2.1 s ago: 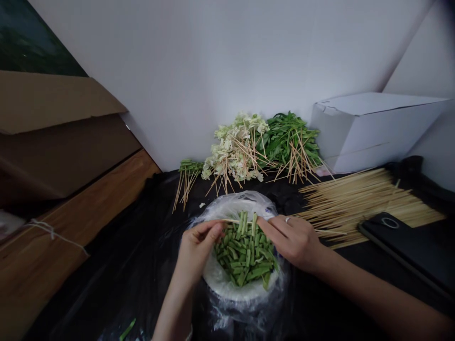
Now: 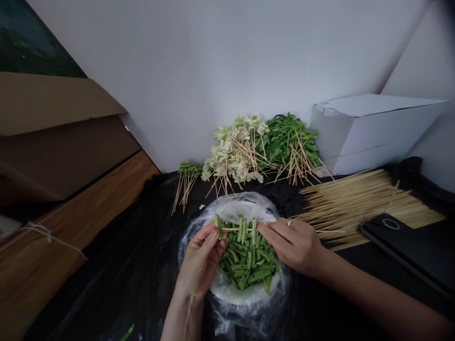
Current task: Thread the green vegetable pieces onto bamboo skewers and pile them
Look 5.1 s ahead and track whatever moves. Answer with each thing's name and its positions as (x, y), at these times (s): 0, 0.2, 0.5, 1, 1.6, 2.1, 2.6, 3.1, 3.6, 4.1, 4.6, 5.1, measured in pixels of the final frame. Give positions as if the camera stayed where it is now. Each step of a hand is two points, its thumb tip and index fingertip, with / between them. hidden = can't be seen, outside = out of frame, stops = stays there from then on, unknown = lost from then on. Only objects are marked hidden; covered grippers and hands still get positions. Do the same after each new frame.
green bean piece: (218, 225) (219, 225) (225, 229) (241, 218) (240, 221) stops
left hand: (220, 231)/(219, 223) (222, 232)/(219, 225) (231, 235)/(227, 229) (226, 234)/(232, 230) (227, 238)/(232, 236) (227, 238)/(236, 231) (226, 233)/(223, 224) (227, 232)/(222, 224) stops

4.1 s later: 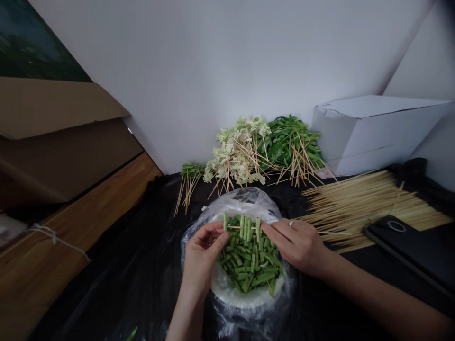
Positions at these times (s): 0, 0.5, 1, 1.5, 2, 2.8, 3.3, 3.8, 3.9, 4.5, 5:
bamboo skewer with green beans: (254, 228) (255, 228) (255, 228) (255, 229) (256, 231) (263, 221) (262, 223) (255, 231) stops
green bean piece: (242, 226) (243, 226) (243, 226) (242, 226) (243, 228) (250, 215) (249, 219) (242, 228) stops
green bean piece: (225, 223) (226, 223) (225, 223) (227, 223) (230, 224) (245, 216) (244, 219) (238, 230) stops
left hand: (229, 233)/(223, 228) (228, 233)/(224, 227) (227, 233)/(223, 228) (226, 232)/(224, 228) (233, 233)/(229, 230) (251, 237)/(251, 237) (244, 246)/(245, 237) (226, 234)/(228, 226) (227, 234)/(229, 227) (229, 235)/(228, 228) (229, 235)/(230, 231)
right hand: (276, 234)/(262, 226) (276, 234)/(262, 226) (278, 233)/(262, 225) (277, 234)/(262, 226) (277, 237)/(264, 229) (283, 226)/(270, 218) (284, 226)/(269, 221) (279, 235)/(263, 228) stops

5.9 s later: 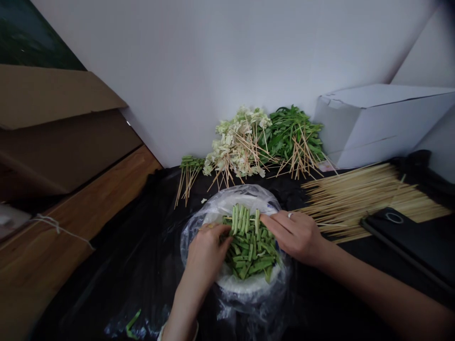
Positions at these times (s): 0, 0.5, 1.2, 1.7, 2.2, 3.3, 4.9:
bamboo skewer with green beans: (254, 220) (254, 220) (254, 221) (253, 222) (252, 225) (236, 213) (182, 179)
green bean piece: (240, 218) (241, 218) (241, 218) (240, 219) (239, 222) (188, 197) hidden
green bean piece: (237, 219) (237, 219) (237, 219) (236, 220) (235, 223) (184, 195) hidden
green bean piece: (233, 218) (234, 218) (234, 218) (233, 220) (231, 220) (180, 194) hidden
green bean piece: hidden hidden (222, 217) (220, 214) (228, 218) (177, 196) hidden
left hand: (227, 237)/(235, 233) (226, 240)/(233, 242) (228, 225)/(224, 216) (224, 224)/(219, 216) (230, 227)/(226, 220) (245, 213)/(248, 204) (192, 183)/(191, 180)
right hand: (276, 225)/(261, 217) (277, 225)/(261, 218) (276, 227)/(260, 219) (274, 228)/(259, 219) (272, 228)/(258, 221) (270, 232)/(261, 220) (300, 187)/(301, 192)

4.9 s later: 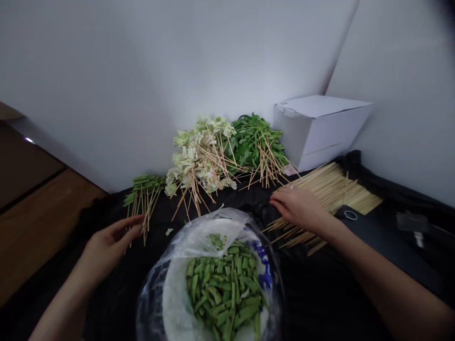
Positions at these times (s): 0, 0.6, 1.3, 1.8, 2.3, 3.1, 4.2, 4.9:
bamboo skewer: hidden hidden (313, 214) (318, 213) (290, 223) (282, 238) (274, 246) (272, 245)
left hand: (145, 223)/(144, 217) (194, 288)/(196, 268) (237, 330)/(261, 277) (230, 284)/(242, 254) (209, 274)/(211, 250) (202, 285)/(208, 272) (206, 273)/(208, 252) (211, 280)/(206, 259)
right hand: (274, 202)/(274, 205) (269, 223)/(267, 223) (275, 216)/(271, 212) (277, 210)/(273, 207) (260, 233)/(244, 222) (254, 251)/(240, 236) (256, 260)/(237, 252) (255, 261)/(236, 253)

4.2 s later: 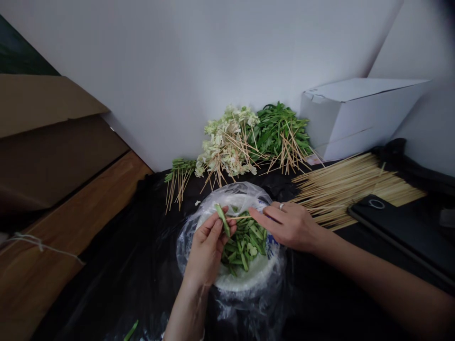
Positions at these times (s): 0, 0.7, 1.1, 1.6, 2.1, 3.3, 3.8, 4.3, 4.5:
green bean piece: (223, 220) (226, 220) (238, 217) (251, 212) (251, 212) (249, 217) (249, 215) stops
green bean piece: hidden hidden hidden hidden hidden (225, 215) (245, 214) stops
left hand: (226, 219)/(228, 209) (229, 224)/(226, 213) (241, 228)/(232, 209) (241, 234)/(248, 230) (255, 241)/(264, 241) (227, 225)/(224, 219) (238, 229)/(239, 222) (240, 238)/(245, 240) (229, 235)/(233, 235)
right hand: (266, 221)/(250, 212) (266, 222)/(250, 213) (261, 227)/(251, 220) (268, 213)/(258, 206) (269, 213)/(258, 207) (264, 220)/(255, 213) (264, 218)/(256, 211) stops

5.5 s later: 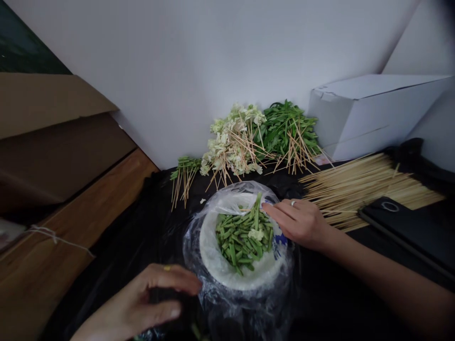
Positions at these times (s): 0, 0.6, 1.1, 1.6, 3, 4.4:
green bean piece: hidden hidden (242, 227) (232, 211) (233, 223) (246, 217)
left hand: (185, 307)/(200, 294) (233, 252)/(238, 238) (234, 230)/(232, 220) (228, 220)/(225, 216) (233, 218)/(234, 213) (249, 224)/(252, 215)
right hand: (277, 214)/(264, 208) (273, 216)/(263, 208) (273, 217)/(263, 209) (274, 220)/(262, 211) (274, 221)/(260, 212) (272, 224)/(261, 214)

